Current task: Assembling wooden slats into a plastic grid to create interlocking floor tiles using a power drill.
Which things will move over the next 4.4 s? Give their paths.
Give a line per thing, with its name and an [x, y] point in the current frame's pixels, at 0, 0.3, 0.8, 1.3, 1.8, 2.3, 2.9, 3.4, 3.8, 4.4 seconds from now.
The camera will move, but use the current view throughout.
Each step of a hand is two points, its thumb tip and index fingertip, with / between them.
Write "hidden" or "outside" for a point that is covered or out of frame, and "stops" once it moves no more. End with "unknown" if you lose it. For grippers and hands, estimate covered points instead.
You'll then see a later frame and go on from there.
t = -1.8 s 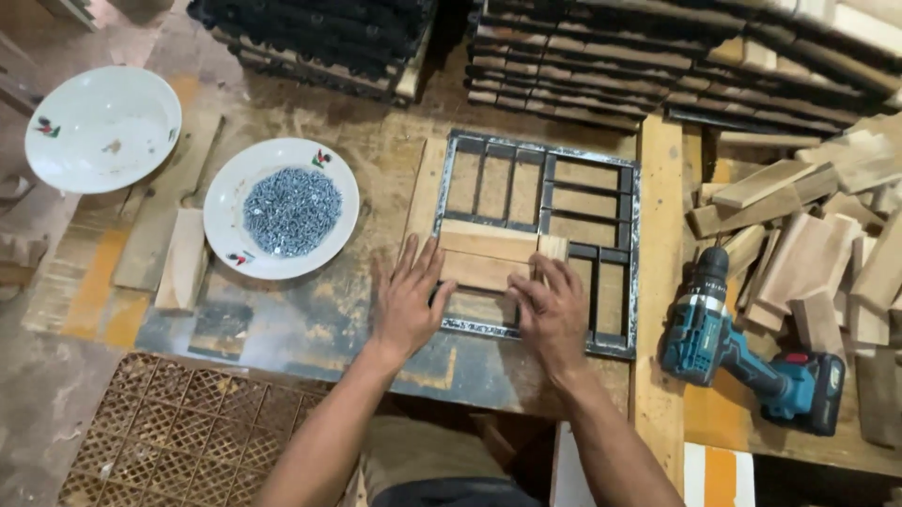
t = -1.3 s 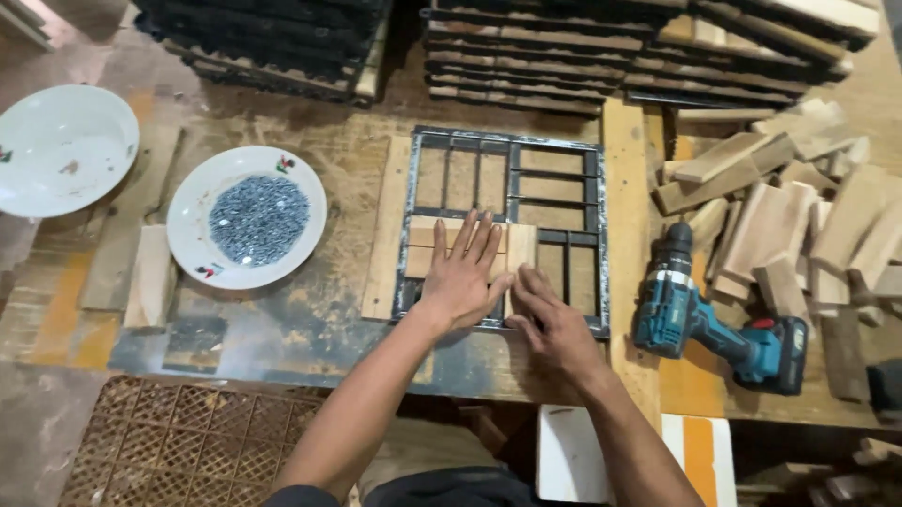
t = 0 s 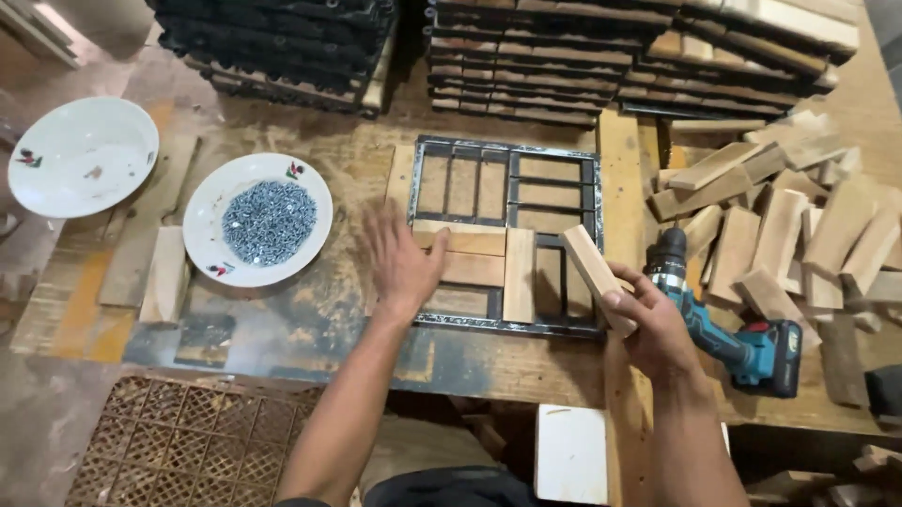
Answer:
pale pinkish wooden slat: [598, 279] [555, 272] [444, 298] [452, 290] [442, 286] stops
cream streaked wooden slat: [715, 165] [715, 165] [715, 165] [715, 165] [715, 165] [715, 165] [762, 156] [546, 217] [546, 217] [548, 209]
left hand: [452, 234]/[394, 198] [456, 250]/[415, 216] [440, 311]/[414, 259] [439, 310]/[427, 277] [531, 298]/[499, 232] [552, 270]/[513, 218] [555, 264]/[514, 221] [492, 251]/[502, 215] [515, 256]/[508, 220] [546, 252]/[538, 210]
right hand: [606, 297]/[611, 263] [553, 304]/[567, 262] [465, 323]/[466, 292] [481, 319]/[485, 298] [735, 337]/[756, 315] [671, 228]/[691, 241] [762, 165]/[773, 147] [554, 236]/[565, 211] [560, 233]/[550, 215] [561, 238]/[550, 213]

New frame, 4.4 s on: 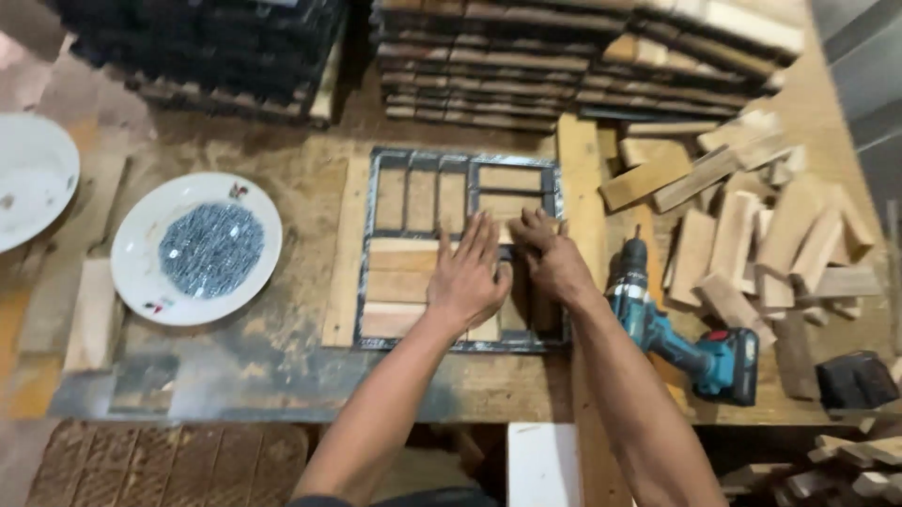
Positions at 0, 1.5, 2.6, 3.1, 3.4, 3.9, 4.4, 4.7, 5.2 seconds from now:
cream streaked wooden slat: [507, 223] [455, 188] stops
golden brown wooden slat: [645, 179] [645, 179] [638, 181] [505, 171] [414, 198] [419, 199] [425, 205] [410, 178] [379, 197]
left hand: [506, 269]/[496, 225] [439, 183]/[437, 159] [501, 218]/[455, 175] [440, 195]/[439, 175] [405, 195]/[403, 171] [410, 210]/[413, 181] [427, 247]/[456, 213] [360, 206]/[360, 169] [363, 182]/[365, 162]
right hand: [522, 250]/[510, 225] [443, 236]/[454, 231] [593, 185]/[648, 182] [527, 213]/[531, 177] [413, 239]/[424, 222] [450, 210]/[447, 219] [462, 225]/[447, 212] [408, 216]/[427, 185] [371, 246]/[385, 211]

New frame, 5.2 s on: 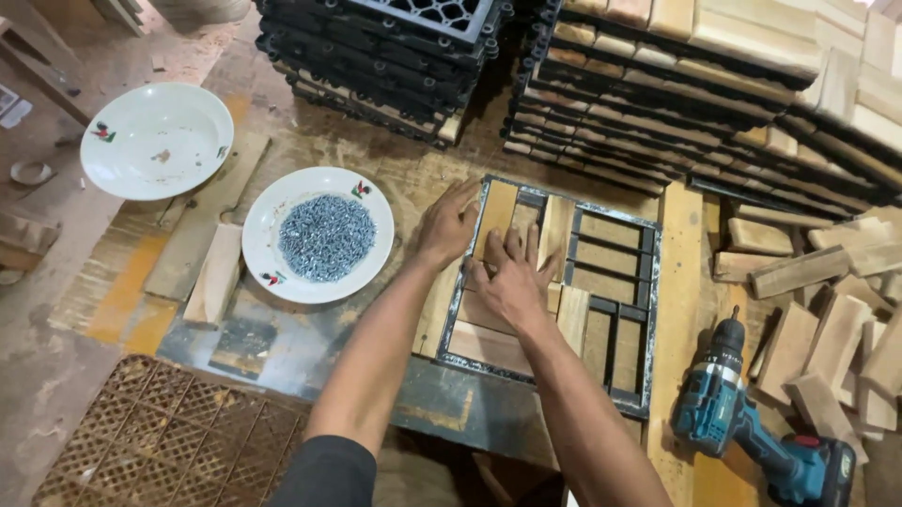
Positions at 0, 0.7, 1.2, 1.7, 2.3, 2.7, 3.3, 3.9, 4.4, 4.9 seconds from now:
light orange wooden slat: [761, 237] [761, 237] [761, 237] [796, 224] [539, 221] [528, 226] stops
pinkish tan wooden slat: [786, 349] [786, 349] [786, 349] [786, 349] [786, 349] [786, 349] [786, 349] [789, 329] [660, 300] [601, 343]
left hand: [476, 202]/[480, 183] [558, 249]/[514, 210] [634, 280]/[585, 234] [654, 278]/[612, 248] [538, 240]/[525, 227] [520, 234]/[509, 228] [581, 269]/[535, 207] [679, 347]/[654, 278] [591, 282]/[589, 251] [610, 329]/[603, 296]
right hand: [475, 264]/[491, 233] [744, 269]/[763, 272] [752, 275]/[761, 258] [836, 217]/[847, 211] [549, 266]/[559, 234] [511, 283]/[520, 256] [634, 320]/[646, 297] [751, 329]/[787, 333] [661, 335]/[663, 310] [572, 394]/[588, 360]

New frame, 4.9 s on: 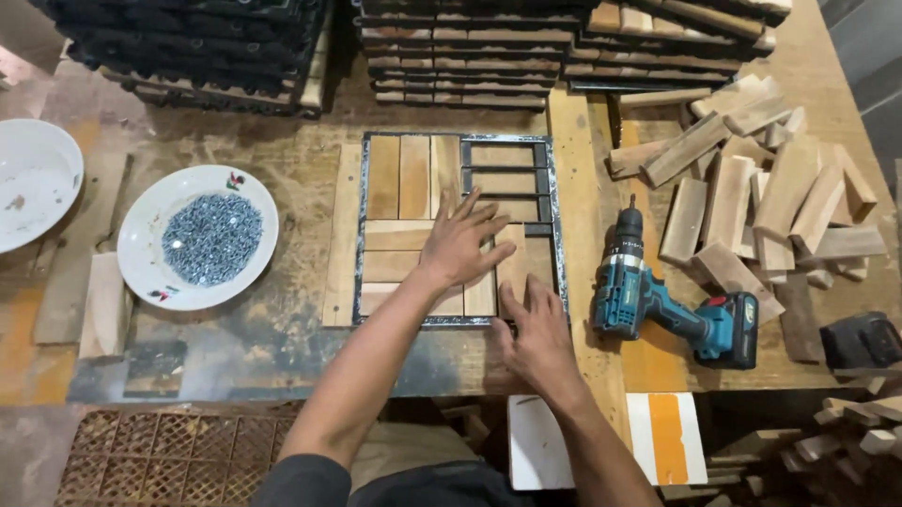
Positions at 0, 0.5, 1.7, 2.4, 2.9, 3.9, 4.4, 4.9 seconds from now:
pinkish tan wooden slat: [512, 268] [530, 280] [514, 284] [514, 284] [514, 284] [513, 252] [530, 206] [517, 208]
grayish wooden slat: [685, 220] [685, 220] [689, 207] [541, 270] [543, 263] [548, 269] stops
left hand: [517, 251]/[509, 223] [542, 239]/[532, 209] [532, 335]/[533, 263] [531, 276]/[524, 230] [523, 273]/[531, 224] [507, 255]/[518, 231] [502, 222]/[510, 199] [527, 262]/[508, 210]
right hand: [493, 322]/[502, 287] [506, 317]/[510, 299] [679, 238]/[684, 240] [520, 327]/[539, 285] [542, 320]/[537, 287] [517, 317]/[502, 274] [578, 195]/[573, 178] [542, 208]/[547, 200]

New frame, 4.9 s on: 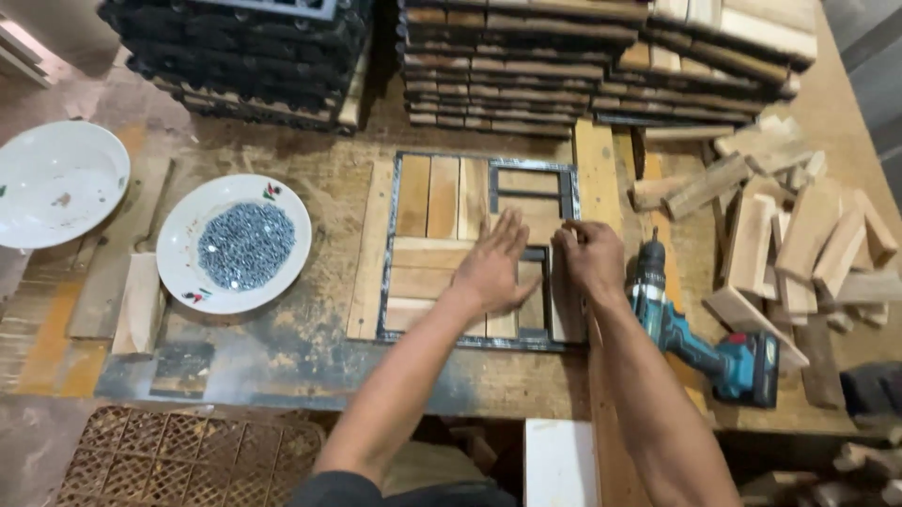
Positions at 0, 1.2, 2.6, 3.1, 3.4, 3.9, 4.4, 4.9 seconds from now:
pale wooden slat: [751, 242] [745, 229] [530, 201] stops
honey brown wooden slat: [808, 230] [808, 230] [808, 230] [808, 230] [798, 221] [748, 230] [545, 183] [523, 175]
left hand: [545, 284]/[528, 231] [544, 264]/[512, 210] [514, 250]/[497, 201] [523, 249]/[497, 199] [547, 250]/[502, 202] [652, 249]/[642, 218] [522, 207]/[485, 165] [523, 196]/[497, 168]
right hand: [560, 230]/[565, 223] [708, 257]/[752, 245] [507, 231]/[516, 204] [565, 220]/[574, 201] [749, 245]/[783, 241] [773, 262]/[768, 255] [585, 177]/[579, 166] [527, 192]/[525, 185]

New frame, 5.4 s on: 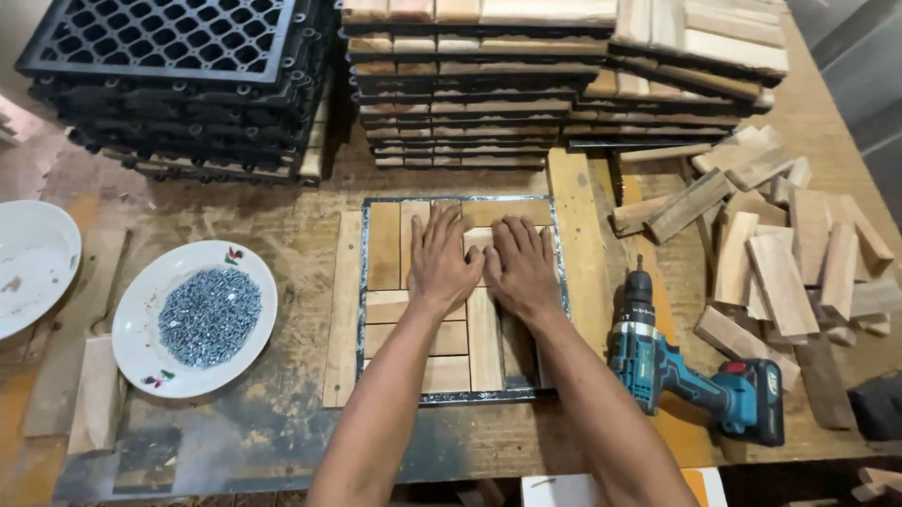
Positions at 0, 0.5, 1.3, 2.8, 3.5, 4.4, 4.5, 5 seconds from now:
pale wooden slat: [505, 239] [537, 295] [516, 333] stops
light beige wooden slat: [782, 284] [782, 284] [782, 284] [782, 284] [782, 284] [771, 257] stops
left hand: [474, 254]/[472, 225] [468, 254]/[468, 227] [518, 329]/[522, 283] [522, 333]/[514, 294] [534, 344]/[508, 295] [588, 347]/[544, 280] [572, 370]/[553, 298] [556, 409]/[545, 336]
right hand: [488, 252]/[495, 227] [528, 308]/[545, 283] [503, 397]/[514, 346] [523, 412]/[526, 376] [584, 365]/[591, 354] [737, 291]/[758, 284] [748, 293]/[761, 286] [763, 277]/[778, 253]

